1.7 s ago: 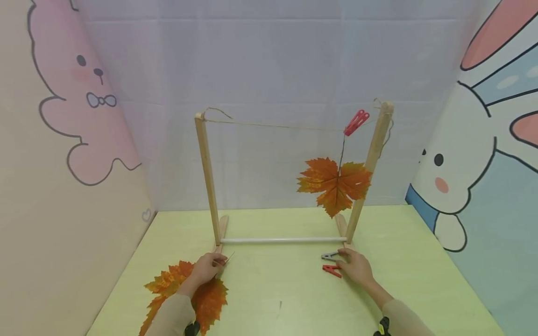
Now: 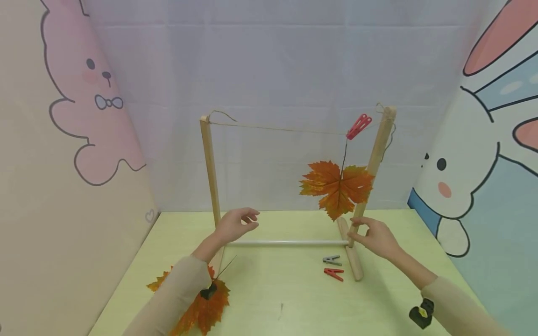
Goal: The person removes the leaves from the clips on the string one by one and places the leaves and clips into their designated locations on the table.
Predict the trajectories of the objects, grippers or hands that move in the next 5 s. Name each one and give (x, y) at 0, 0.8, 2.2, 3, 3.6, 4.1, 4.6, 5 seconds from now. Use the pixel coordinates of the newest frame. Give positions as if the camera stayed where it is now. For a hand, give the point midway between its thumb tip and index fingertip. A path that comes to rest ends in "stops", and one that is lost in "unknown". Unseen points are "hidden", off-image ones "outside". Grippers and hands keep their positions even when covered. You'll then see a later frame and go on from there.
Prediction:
orange maple leaf: (340, 189) (340, 189) (340, 189) (344, 191) (340, 198) (337, 199) (336, 201) (334, 202)
left hand: (257, 220) (280, 193) (333, 160) (348, 157) (347, 161) stops
right hand: (347, 228) (360, 184) (364, 124) (362, 122) (359, 122) (360, 121) (361, 124) (365, 123)

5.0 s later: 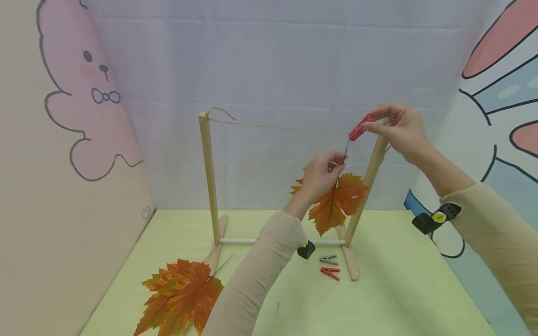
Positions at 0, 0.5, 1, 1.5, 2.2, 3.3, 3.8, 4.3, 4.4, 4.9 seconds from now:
orange maple leaf: (332, 202) (324, 205) (315, 211) (300, 215) (284, 222) (267, 240) (255, 249) (242, 257) (240, 258) (235, 270)
red clothespin: (361, 128) (364, 117) (361, 121) (352, 138) (345, 162) (339, 189) (335, 201) (331, 215) (331, 217) (326, 230)
left hand: (346, 163) (336, 168) (327, 173) (313, 180) (297, 189) (282, 207) (269, 215) (258, 223) (255, 224) (251, 234)
right hand: (365, 123) (370, 112) (366, 116) (356, 135) (349, 161) (342, 188) (338, 201) (334, 214) (333, 216) (327, 230)

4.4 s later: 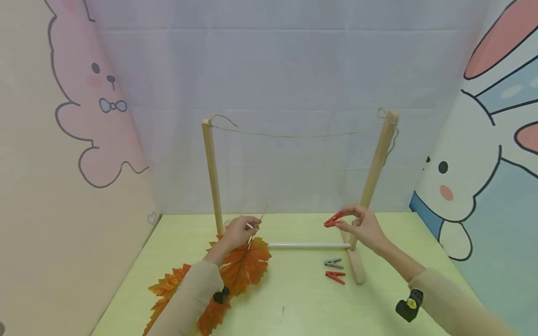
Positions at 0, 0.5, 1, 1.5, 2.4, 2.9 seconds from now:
orange maple leaf: (244, 262) (239, 274) (235, 287) (232, 296) (231, 301) (232, 303)
red clothespin: (334, 220) (329, 233) (325, 249) (323, 259) (321, 267) (314, 269)
left hand: (259, 228) (255, 237) (252, 251) (249, 260) (249, 268) (249, 272)
right hand: (336, 219) (330, 233) (326, 248) (324, 257) (322, 265) (316, 269)

